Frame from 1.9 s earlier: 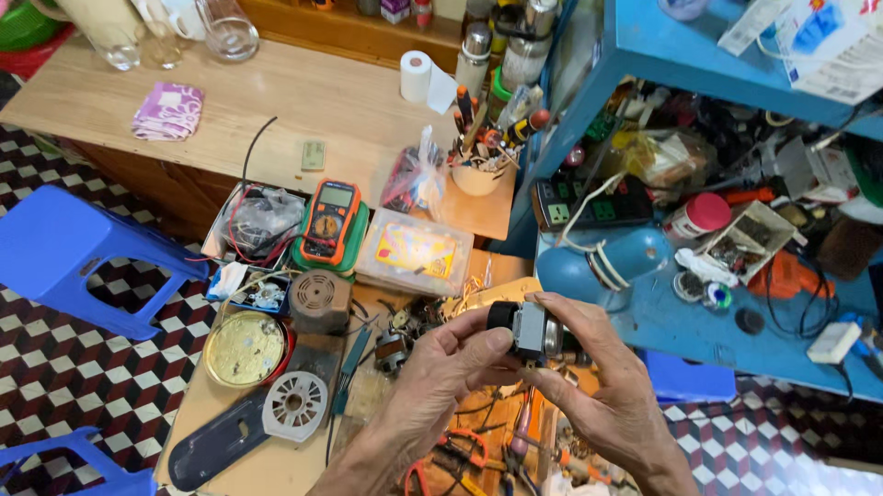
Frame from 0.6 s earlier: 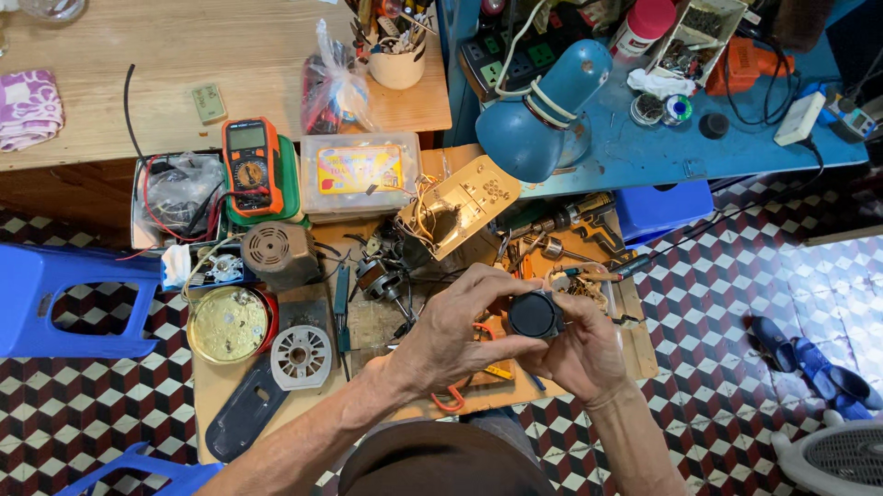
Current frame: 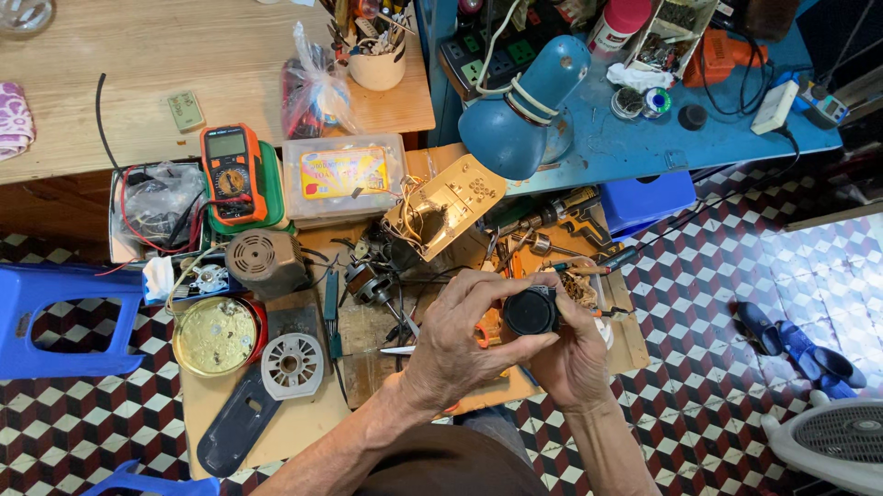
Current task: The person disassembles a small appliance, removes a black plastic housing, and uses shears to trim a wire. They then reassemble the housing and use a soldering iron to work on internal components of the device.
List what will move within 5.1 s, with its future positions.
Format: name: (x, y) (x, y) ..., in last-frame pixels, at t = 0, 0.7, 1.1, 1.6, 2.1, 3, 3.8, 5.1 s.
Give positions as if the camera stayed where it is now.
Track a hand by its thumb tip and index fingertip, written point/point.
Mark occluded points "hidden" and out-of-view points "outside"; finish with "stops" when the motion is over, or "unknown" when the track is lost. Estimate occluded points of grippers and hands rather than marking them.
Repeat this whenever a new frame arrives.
small black camera-like device: (531, 311) (540, 290) (564, 109) (603, 31) (603, 32) outside hidden hidden
orange and grey soldering iron: (645, 159) (645, 159) (645, 159) (645, 159) (645, 159) (645, 159) (645, 159) (613, 267)
left hand: (547, 343)/(522, 287) (556, 318)/(525, 263) (577, 144)/(533, 82) (623, 62)/outside (625, 60)/outside (364, 266)/(336, 259) (549, 323)/(592, 336) (429, 354)/(448, 350)
right hand: (565, 300)/(542, 281) (579, 280)/(550, 262) (616, 81)/(567, 74) (649, 10)/(600, 7) (646, 11)/(598, 12) outside (577, 352)/(581, 325) (622, 266)/(608, 276)

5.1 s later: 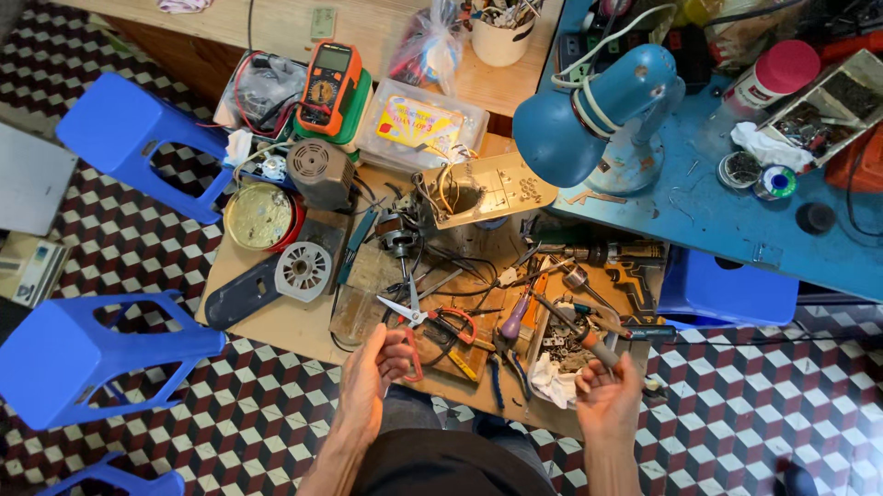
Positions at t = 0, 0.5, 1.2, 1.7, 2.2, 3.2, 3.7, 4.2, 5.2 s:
orange and grey soldering iron: (593, 343) (551, 353) (561, 340) (560, 346) (539, 337) stops
grey plastic appliance housing: (486, 190) (486, 190) (503, 203) (485, 190) (466, 167) (482, 149) (477, 154) (466, 158) (454, 151)
short thin wire piece: hidden hidden hidden hidden (469, 234) (481, 181) hidden hidden hidden
left hand: (375, 331)/(399, 338) (452, 227)/(455, 220) (498, 211)/(493, 205) (473, 173)/(468, 167) (454, 235)/(457, 222) (475, 187)/(468, 183) (471, 188)/(473, 181) (411, 157)/(407, 143) (450, 227)/(407, 158)
right hand: (629, 353)/(610, 356) (603, 367)/(582, 372) (584, 336)/(563, 342) (593, 360)/(561, 368) (478, 255)/(479, 244) (486, 186)/(489, 183) (478, 179)/(488, 182) (477, 176)/(485, 181) (479, 183)/(480, 171)

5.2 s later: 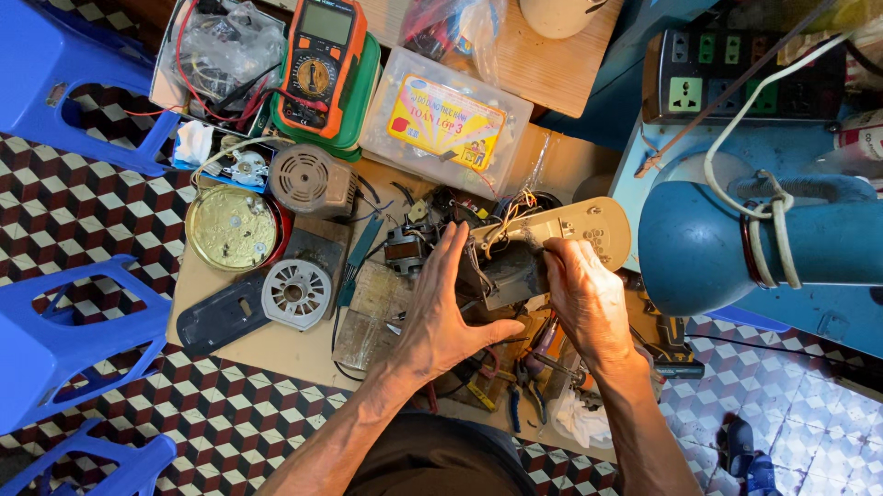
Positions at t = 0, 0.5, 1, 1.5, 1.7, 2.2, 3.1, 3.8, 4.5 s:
orange and grey soldering iron: (568, 372) (568, 372) (568, 372) (568, 372) (568, 372) (568, 372) (568, 372) (568, 372) (588, 389)
grey plastic appliance housing: (538, 254) (540, 254) (553, 251) (555, 251) (556, 251) (557, 247) (550, 260) (565, 293) (525, 256)
left hand: (514, 328)/(456, 225) (513, 310)/(470, 219) (527, 255)/(522, 243) (530, 249)/(527, 238) (532, 251)/(529, 239) (529, 252)/(532, 236) (520, 261)/(530, 250) (515, 289)/(512, 248) (434, 233)/(478, 253)
right hand: (547, 259)/(551, 246) (544, 266)/(556, 249) (541, 258)/(551, 253) (550, 263)/(553, 251) (546, 266)/(555, 249) (543, 259)/(551, 249) (596, 278)/(593, 263) (631, 368)/(624, 356) (617, 372)/(607, 377)

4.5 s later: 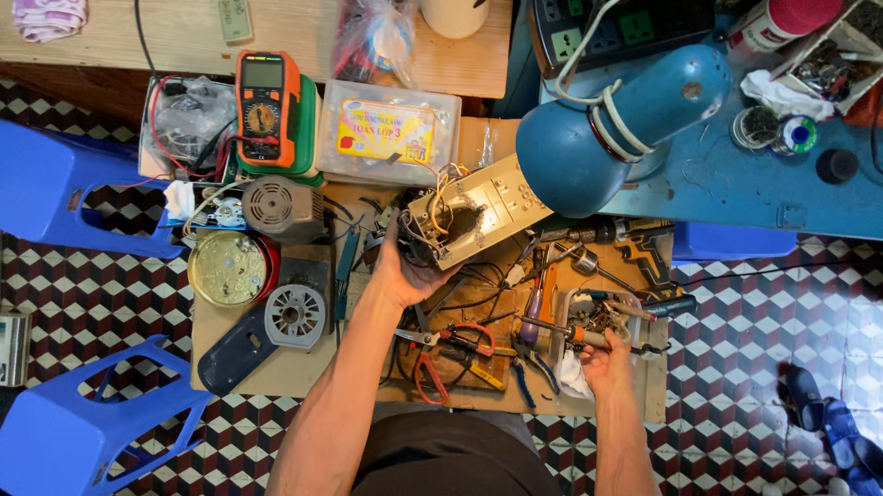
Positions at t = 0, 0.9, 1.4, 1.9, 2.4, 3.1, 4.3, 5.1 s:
orange and grey soldering iron: (585, 336) (655, 353) (656, 347) (663, 368) (659, 381) (570, 319) hidden (590, 371)
grey plastic appliance housing: (476, 212) (497, 239) (503, 241) (507, 235) (507, 255) (355, 327) (134, 401) (325, 315)
round metal can of wire scraps: hidden (482, 193) (482, 193) (482, 193) (482, 193) (482, 193) (422, 234) hidden
left hand: (393, 215)/(441, 227) (433, 237)/(462, 233) (434, 247)/(465, 241) (380, 238)/(440, 217) (390, 220)/(446, 216) (285, 303)/(337, 269) (134, 413)/(173, 355) (272, 325)/(327, 291)
right hand: (608, 312)/(602, 321) (710, 387)/(693, 371) (687, 381)/(694, 368) (696, 388)/(700, 369) (696, 373)/(684, 372) (613, 310)/(595, 316) (432, 243)/(436, 254) (632, 336)/(602, 333)

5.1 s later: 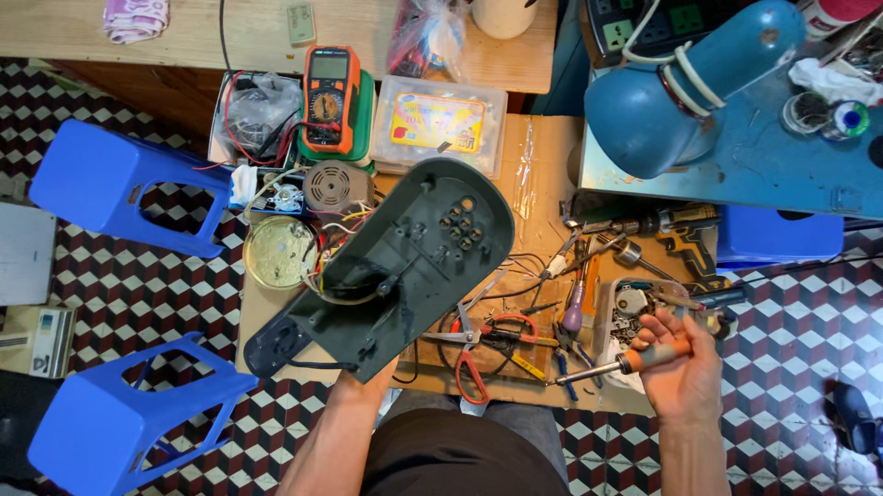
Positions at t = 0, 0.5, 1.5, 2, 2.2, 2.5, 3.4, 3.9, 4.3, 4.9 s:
orange and grey soldering iron: (642, 358) (706, 406) (678, 422) (739, 335) (761, 290) (770, 254) (734, 280) (718, 286) (704, 279) (699, 312)
grey plastic appliance housing: (400, 269) (473, 232) (598, 246) (607, 232) (603, 212) (596, 189) (597, 210) (602, 210) (611, 208) (613, 211)
electric motor with shaft: hidden (383, 243) (441, 227) (458, 219) stops
left hand: (349, 276)/(403, 244) (388, 221)/(426, 217) (483, 200)/(516, 211) (489, 185)/(531, 175) (478, 180)/(519, 164) (473, 177)/(505, 167) (528, 186)/(541, 189) (532, 185)/(560, 188) (540, 196)/(586, 195) (649, 271)/(630, 244)
right hand: (691, 313)/(659, 311) (783, 393)/(741, 392) (746, 380)/(687, 383) (828, 349)/(771, 336) (818, 313)/(787, 298) (814, 272)/(801, 258) (759, 306)/(759, 291) (756, 295)/(734, 291) (750, 287)/(720, 283) (749, 330)/(716, 322)

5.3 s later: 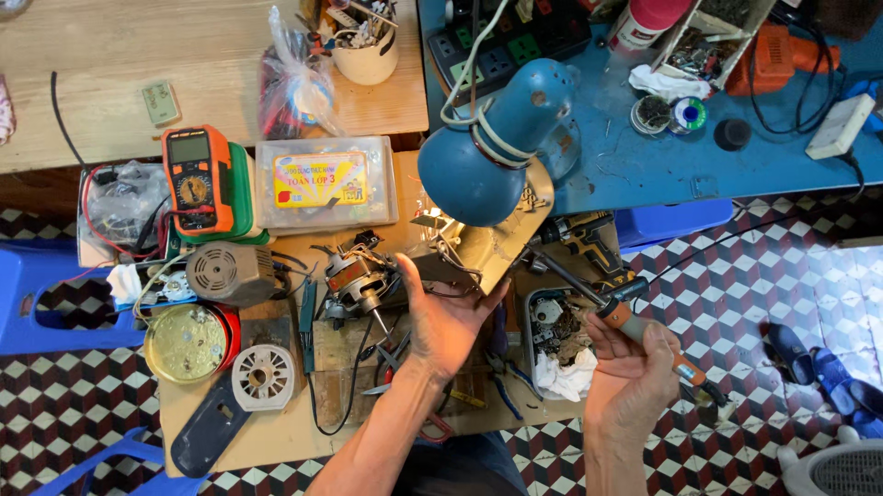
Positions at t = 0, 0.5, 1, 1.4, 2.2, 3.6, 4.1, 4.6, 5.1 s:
orange and grey soldering iron: (617, 316) (575, 300) (586, 295) (590, 279) (585, 265) (586, 260) (582, 258) (583, 263) (589, 263)
grey plastic appliance housing: (490, 242) (488, 243) (484, 234) (484, 223) (490, 226) stops
left hand: (398, 262)/(469, 242) (425, 235)/(447, 234) (408, 236)/(438, 235) (400, 228)/(432, 219) (408, 226)/(437, 224) stops
right hand: (658, 326)/(644, 321) (582, 335)/(585, 309) (613, 325)/(611, 314) (612, 306)/(612, 288) (613, 281)/(610, 264) (613, 277)/(611, 262) (609, 277)/(609, 261) (610, 279)/(609, 265) (616, 283)/(617, 267)

